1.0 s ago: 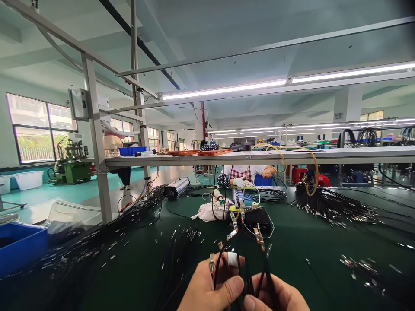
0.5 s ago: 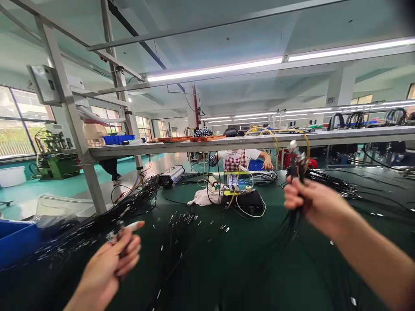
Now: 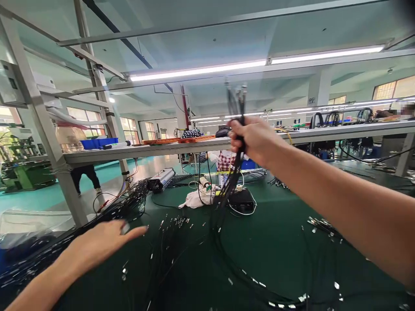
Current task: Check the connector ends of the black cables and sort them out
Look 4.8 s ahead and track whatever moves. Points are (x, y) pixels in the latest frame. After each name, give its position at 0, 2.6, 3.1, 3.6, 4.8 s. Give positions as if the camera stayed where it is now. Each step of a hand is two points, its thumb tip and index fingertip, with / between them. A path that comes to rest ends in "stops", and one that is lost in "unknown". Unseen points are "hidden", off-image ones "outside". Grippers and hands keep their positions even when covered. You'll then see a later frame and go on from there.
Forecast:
bundle of black cables with metal connectors: (232, 181) (243, 149) (230, 189) (242, 193) (271, 241)
bundle of black cables with metal connectors: (122, 232) (199, 223) (213, 239) (226, 248) (223, 227)
left hand: (142, 229)/(130, 228) (227, 238)/(235, 253) (252, 252)/(251, 264) (255, 255)/(256, 265) (256, 194)/(267, 177)
right hand: (229, 124)/(228, 125) (207, 159)/(200, 163) (199, 204)/(204, 215) (207, 225)/(207, 212) (224, 205)/(227, 200)

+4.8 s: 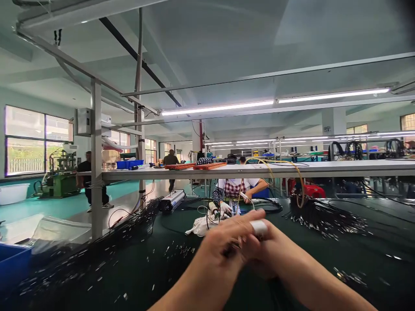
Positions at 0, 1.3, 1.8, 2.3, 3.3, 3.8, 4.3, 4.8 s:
bundle of black cables with metal connectors: (267, 272) (247, 253) (250, 247) (229, 218) (229, 247) (219, 257) (213, 251) (194, 262)
bundle of black cables with metal connectors: (228, 252) (195, 266) (193, 266) (177, 238) (182, 264) (173, 270) (172, 266) (146, 290)
left hand: (254, 228)/(265, 215) (243, 209)/(240, 223) (240, 201)/(239, 216) (195, 152)/(199, 159) (188, 209)/(192, 211) (180, 210)/(184, 212) (180, 198)/(184, 202) (139, 231)/(143, 227)
right hand: (231, 234)/(234, 231) outside (275, 303)/outside unknown

